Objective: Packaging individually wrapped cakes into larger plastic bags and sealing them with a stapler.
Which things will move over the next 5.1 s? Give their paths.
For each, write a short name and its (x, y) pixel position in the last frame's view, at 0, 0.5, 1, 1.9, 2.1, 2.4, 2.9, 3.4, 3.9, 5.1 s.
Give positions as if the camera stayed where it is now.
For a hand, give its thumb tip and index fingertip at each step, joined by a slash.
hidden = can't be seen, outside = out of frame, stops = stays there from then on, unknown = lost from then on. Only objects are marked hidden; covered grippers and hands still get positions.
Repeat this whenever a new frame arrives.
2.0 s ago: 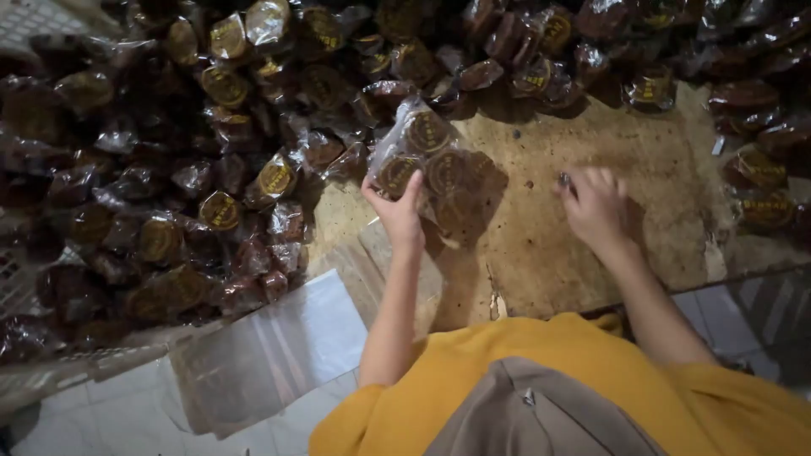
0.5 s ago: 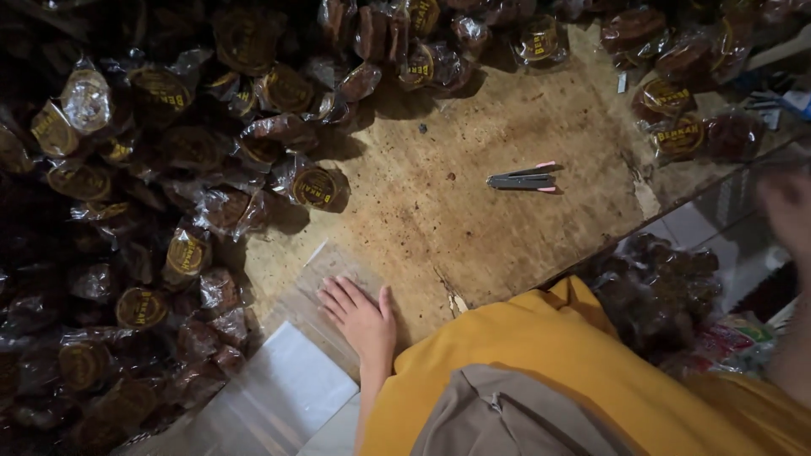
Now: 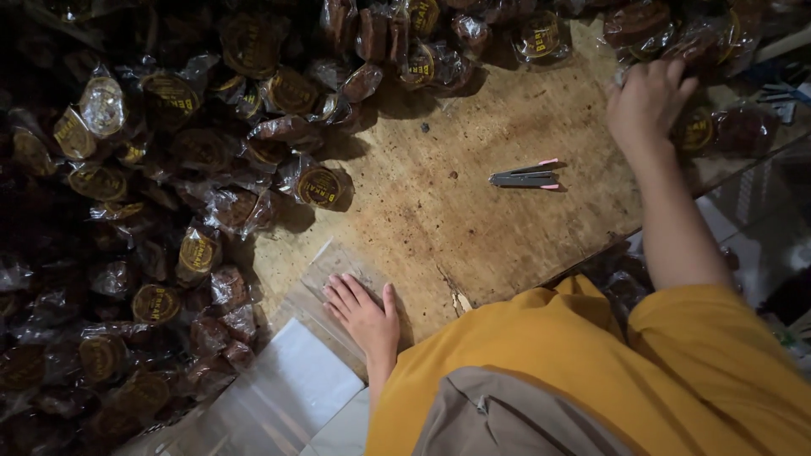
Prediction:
clear plastic bag: (323, 301) (327, 296) (347, 297) (194, 357) (268, 253) (355, 266) (345, 268) (344, 271) (360, 265) (401, 212)
wrapped round cake: hidden hidden outside (489, 138) (522, 153) (554, 111) (427, 73) (442, 181) (483, 264) (435, 203)
strip of staples: (620, 77) (772, 112) hidden hidden hidden hidden hidden hidden hidden hidden
left hand: (387, 285)/(343, 274) (375, 290)/(359, 277) (392, 269)/(394, 284) (151, 351)/(147, 358) (320, 248)/(326, 255) (432, 263)/(429, 256) (409, 296)/(401, 274) (412, 288)/(414, 288) (432, 279)/(418, 272) (445, 261)/(409, 230)
right hand: (610, 82)/(633, 80) (762, 96)/(784, 87) outside (503, 145)/(514, 118) (513, 165)/(535, 137) (567, 115)/(570, 111) (416, 68)/(434, 53) (437, 202)/(427, 176) (490, 246)/(439, 258) (418, 216)/(460, 177)

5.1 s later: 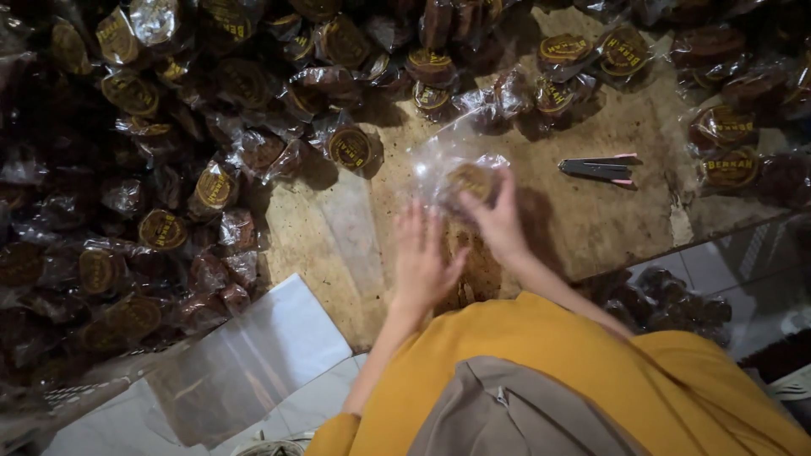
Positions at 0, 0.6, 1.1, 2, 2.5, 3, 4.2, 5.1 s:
clear plastic bag: (437, 184) (420, 194) (420, 188) (425, 178) (420, 177) (424, 177) (427, 177) (429, 172)
wrapped round cake: (469, 185) (431, 211) hidden hidden hidden hidden (415, 178) hidden
wrapped round cake: (560, 95) (560, 95) (545, 117) (521, 153) (475, 226) (476, 207) (466, 200) (460, 181)
left hand: (465, 245)/(440, 204) (434, 222)/(421, 196) (424, 218)/(421, 188) (470, 215)/(473, 185) (461, 211)/(466, 182) (460, 211)/(467, 180) (462, 205)/(468, 173) (435, 178)/(421, 155)
right hand: (451, 194)/(499, 164) (518, 185)/(501, 184) (538, 81)/outside (517, 177)/(504, 155) (491, 234)/(463, 187) (484, 184)/(467, 166) (461, 181)/(465, 169) (467, 179)/(473, 162)

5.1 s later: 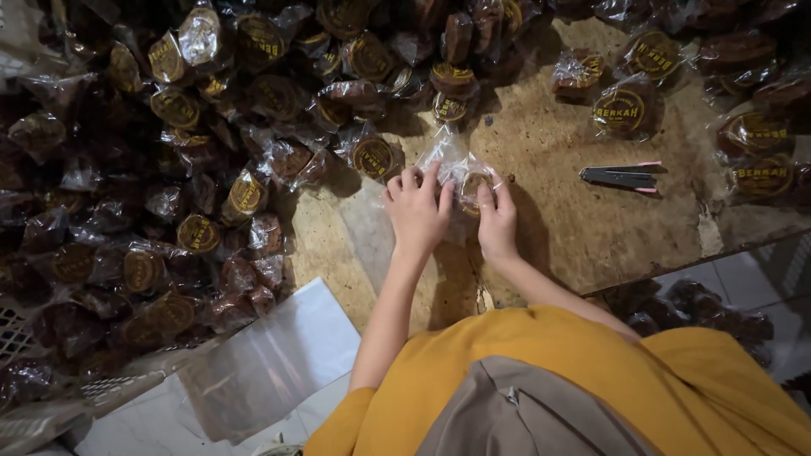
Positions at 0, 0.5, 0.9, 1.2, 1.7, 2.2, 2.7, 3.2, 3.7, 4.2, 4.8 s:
wrapped round cake: hidden hidden hidden (424, 197) (424, 197) (421, 181) (430, 192) hidden hidden hidden (420, 187)
wrapped round cake: (476, 190) (479, 190) (480, 181) (474, 177) (465, 170) (457, 164) (449, 162) (442, 155) stops
wrapped round cake: (578, 73) (578, 73) (578, 73) (578, 73) (578, 73) (578, 73) (578, 73) (578, 73) (578, 73) (578, 73) (559, 86)
left hand: (452, 187)/(438, 164) (431, 181)/(434, 167) (489, 195)/(471, 157) (488, 168)/(482, 172) (513, 181)/(510, 182) (407, 183)/(405, 175) (417, 188)/(413, 181) (429, 183)/(423, 148) (472, 201)/(445, 151) (486, 204)/(448, 149) (392, 178)/(363, 170)
right hand: (484, 188)/(489, 171) (465, 202)/(495, 170) (475, 198)/(502, 167) (473, 199)/(490, 178) (469, 198)/(476, 187) (457, 186)/(469, 201) (466, 222)/(472, 214) (461, 206)/(465, 203) (467, 194)/(463, 189) (575, 181)/(581, 175) (548, 106)/(578, 74)

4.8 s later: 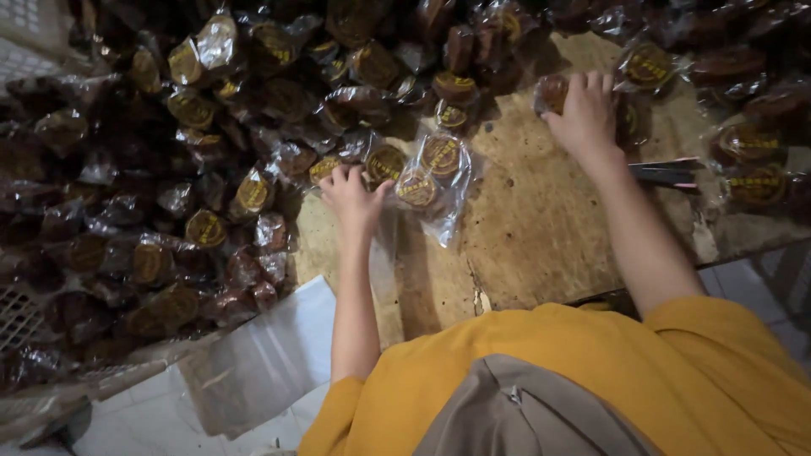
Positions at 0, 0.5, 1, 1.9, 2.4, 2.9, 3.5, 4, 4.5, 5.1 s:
clear plastic bag: (436, 181) (436, 181) (443, 174) (437, 174) (434, 169) (421, 162) (429, 163) (423, 170) (426, 174) (442, 194)
wrapped round cake: (554, 95) (568, 150) (569, 171) (462, 206) (459, 194) (444, 193) (452, 191) (444, 189) (441, 187) (442, 196)
wrapped round cake: (384, 163) (388, 146) hidden hidden hidden hidden hidden hidden hidden hidden
left hand: (391, 180)/(364, 172) (392, 166)/(388, 144) (450, 206)/(452, 188) (441, 191)/(446, 163) (460, 193)/(463, 166) (430, 174)/(442, 153) (431, 191)/(441, 180) (432, 210)/(434, 185) (465, 209)/(474, 191) (557, 305)/(555, 255)
right hand: (543, 114)/(572, 84) (573, 139)/(575, 144) (574, 165)/(579, 157) (465, 199)/(445, 181) (453, 207)/(456, 195) (426, 197)/(433, 173) (442, 198)/(465, 167) (447, 190)/(461, 169) (461, 192)/(470, 170) (458, 211)/(467, 185)

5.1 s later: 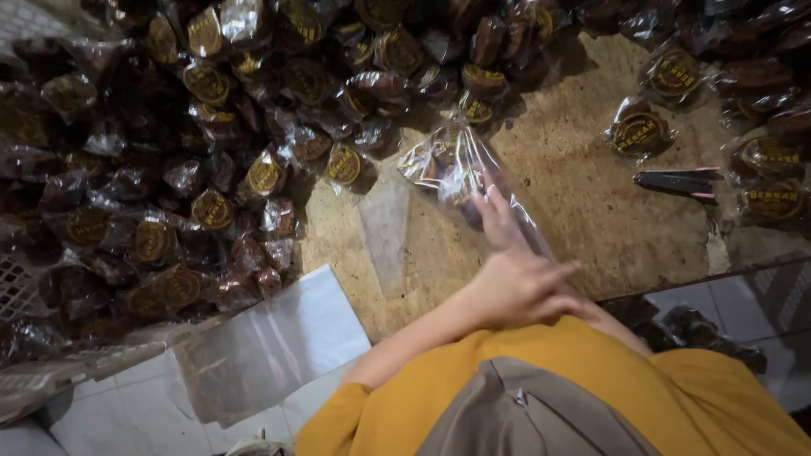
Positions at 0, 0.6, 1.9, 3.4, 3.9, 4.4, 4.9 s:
clear plastic bag: (469, 190) (473, 180) (474, 174) (464, 178) (483, 185) (473, 173) (461, 175)
wrapped round cake: (466, 193) hidden hidden (450, 170) stops
wrapped round cake: hidden hidden hidden (523, 196) (652, 174) (591, 281) (491, 223)
left hand: (583, 309)/(582, 260) (472, 176)/(465, 145) (470, 171)/(465, 138) (345, 171)/(308, 150) (557, 282)/(583, 274) (541, 235)/(551, 216) (533, 259)/(572, 245)
right hand: (480, 209)/(490, 184) (466, 195)/(461, 166) (461, 180)/(459, 147) (544, 188)/(533, 187) (647, 176)/(703, 160) (602, 267)/(557, 257) (508, 209)/(510, 200)

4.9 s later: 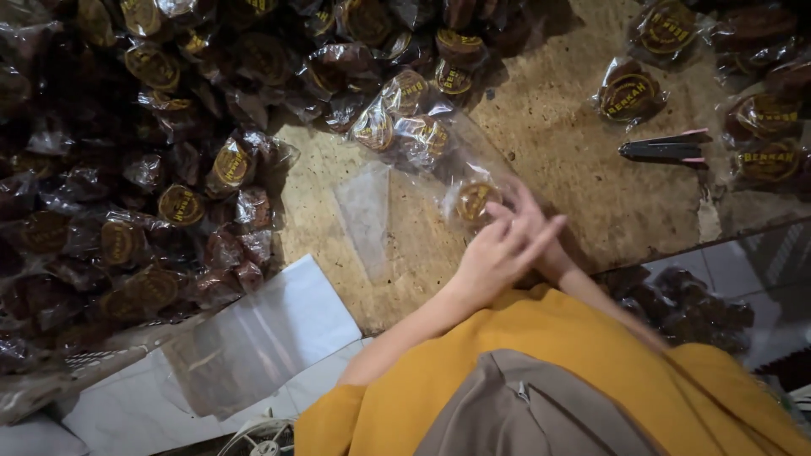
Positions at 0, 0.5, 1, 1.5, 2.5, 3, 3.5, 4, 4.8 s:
stapler: (663, 149) (663, 149) (663, 149) (663, 149) (663, 149) (663, 149) (663, 149) (662, 176) (612, 174)
wrapped round cake: (475, 200) (471, 185) (471, 199) (595, 249) (601, 235) (569, 225) (562, 243) (560, 199) (549, 212)
left hand: (518, 238)/(557, 223) (493, 261)/(481, 269) (496, 265)/(476, 260) (583, 258)/(579, 216) (597, 227)/(606, 201) (575, 216)/(561, 189) (565, 225)/(565, 218) (549, 199)/(544, 194) (542, 221)/(532, 222)
right hand: (491, 184)/(494, 174) (482, 186)/(492, 167) (481, 202)/(486, 173) (579, 273)/(625, 226) (599, 220)/(615, 229) (590, 222)/(589, 211) (567, 223)/(569, 218) (690, 170)/(649, 161) (654, 150)/(600, 143)

